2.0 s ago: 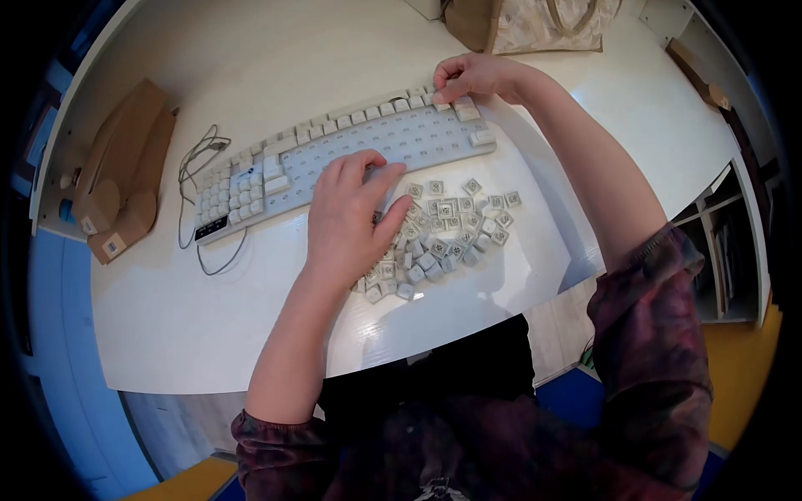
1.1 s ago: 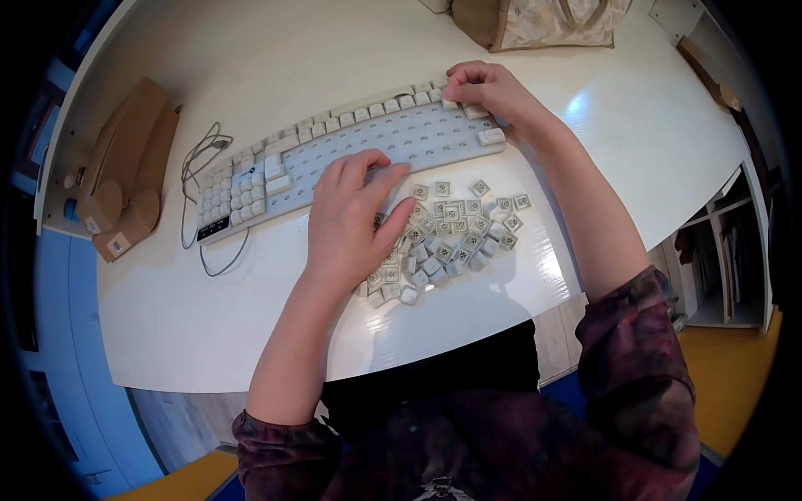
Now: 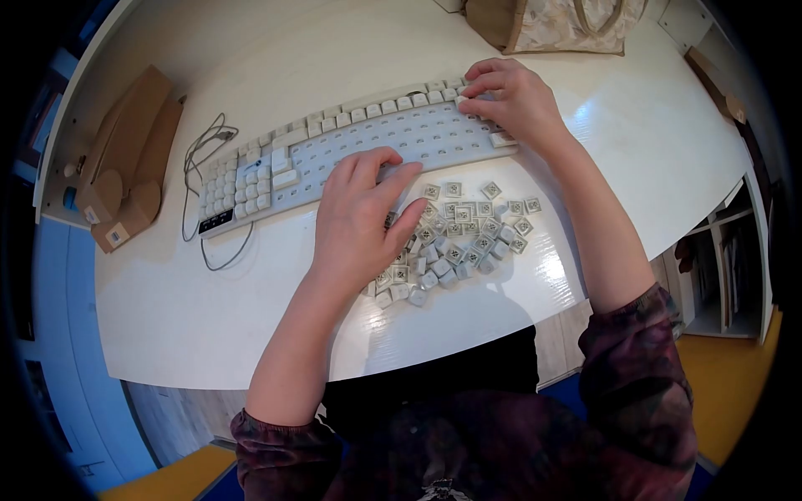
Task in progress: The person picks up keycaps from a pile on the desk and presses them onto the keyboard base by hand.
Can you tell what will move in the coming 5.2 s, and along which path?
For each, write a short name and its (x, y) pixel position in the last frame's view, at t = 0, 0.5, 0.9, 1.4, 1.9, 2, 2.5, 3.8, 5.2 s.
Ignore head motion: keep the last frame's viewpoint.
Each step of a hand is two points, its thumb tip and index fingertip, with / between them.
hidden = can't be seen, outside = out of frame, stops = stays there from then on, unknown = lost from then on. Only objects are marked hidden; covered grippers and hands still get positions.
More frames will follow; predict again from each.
right hand: (465, 107)/(469, 96) (462, 100)/(476, 97) (470, 106)/(458, 94) (465, 102)/(463, 90) (465, 103)/(463, 94) (465, 101)/(462, 91) (461, 110)/(458, 98) (456, 94)/(449, 94) (454, 100)/(451, 88)

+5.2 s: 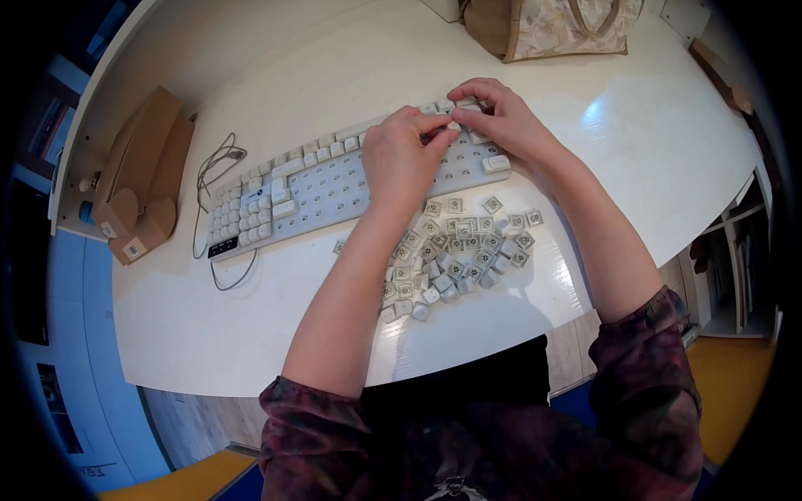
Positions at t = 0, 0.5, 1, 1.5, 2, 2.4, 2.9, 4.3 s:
right hand: (453, 116)/(451, 103) (455, 118)/(450, 99) (454, 116)/(452, 100) (452, 115)/(449, 100) (450, 118)/(449, 100) (451, 118)/(449, 99) (452, 117)/(450, 98) (464, 133)/(467, 122)

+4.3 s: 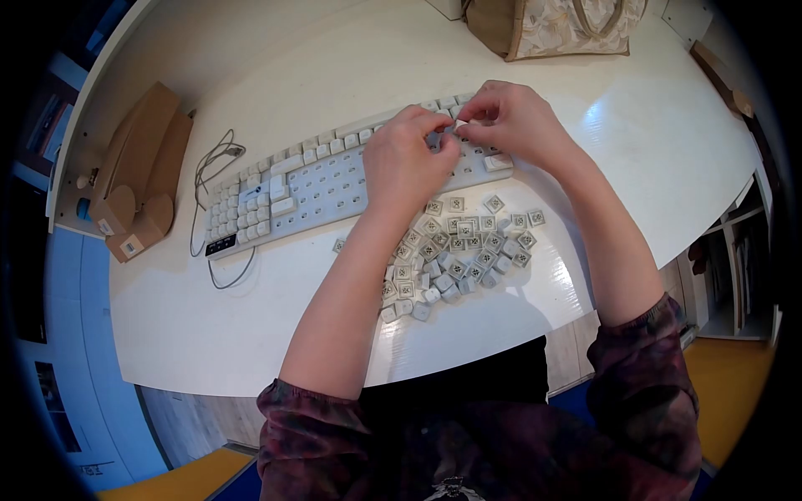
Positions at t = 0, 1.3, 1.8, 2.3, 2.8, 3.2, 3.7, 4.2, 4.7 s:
right hand: (466, 131)/(470, 120) (464, 123)/(461, 115) (460, 110)/(456, 96) (453, 112)/(447, 96) (454, 112)/(447, 96) (454, 112)/(446, 95) (455, 113)/(446, 96) (461, 125)/(460, 118) (462, 123)/(467, 118)

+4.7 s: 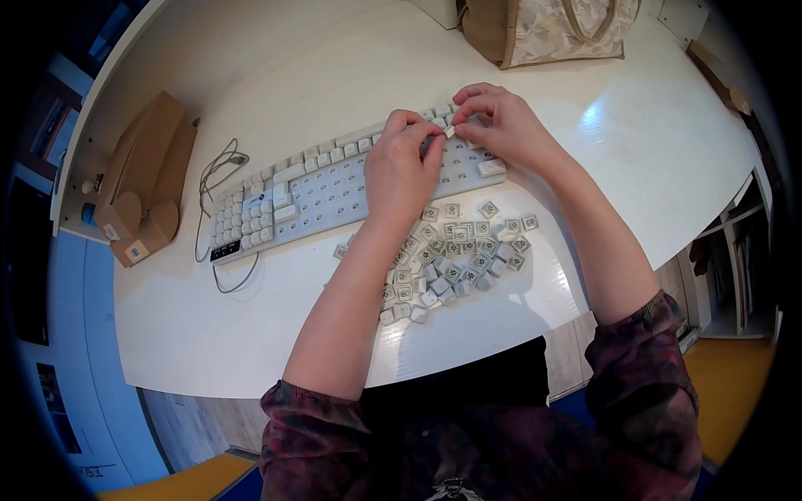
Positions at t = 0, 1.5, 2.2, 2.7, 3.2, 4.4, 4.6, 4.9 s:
left hand: (438, 139)/(434, 133) (441, 140)/(445, 125) (442, 141)/(446, 126) (439, 149)/(449, 129) (444, 151)/(450, 129) (443, 149)/(445, 126) stops
right hand: (457, 131)/(462, 126) (456, 130)/(456, 120) (459, 132)/(465, 126) (457, 113)/(454, 108) (457, 118)/(452, 112) (460, 131)/(455, 123) stops

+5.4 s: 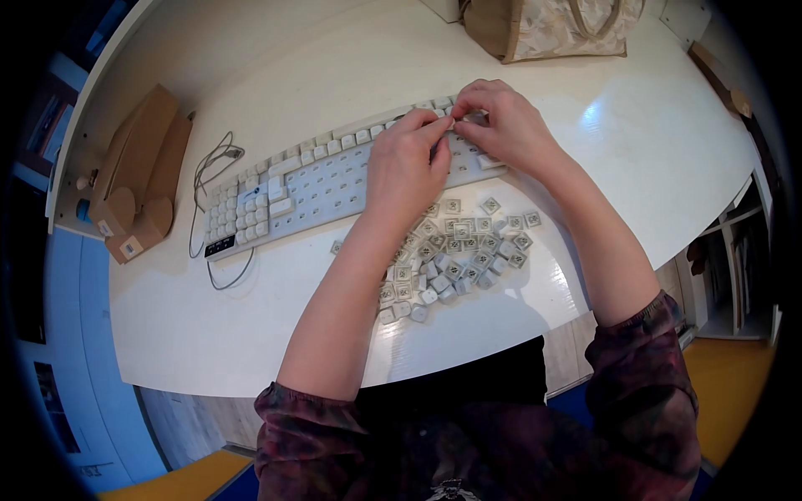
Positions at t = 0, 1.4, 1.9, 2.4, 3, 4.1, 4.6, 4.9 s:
left hand: (444, 141)/(447, 120) (443, 145)/(448, 122) (451, 142)/(450, 131) (453, 136)/(449, 134) (448, 136)/(441, 131) (452, 142)/(445, 125) (449, 129)/(450, 112) (442, 126)/(448, 104)
right hand: (460, 125)/(461, 117) (461, 102)/(452, 98) (512, 66)/(497, 67) (455, 114)/(454, 113) (449, 124)/(452, 119) (458, 138)/(457, 128) (458, 111)/(454, 112) (458, 117)/(446, 113)

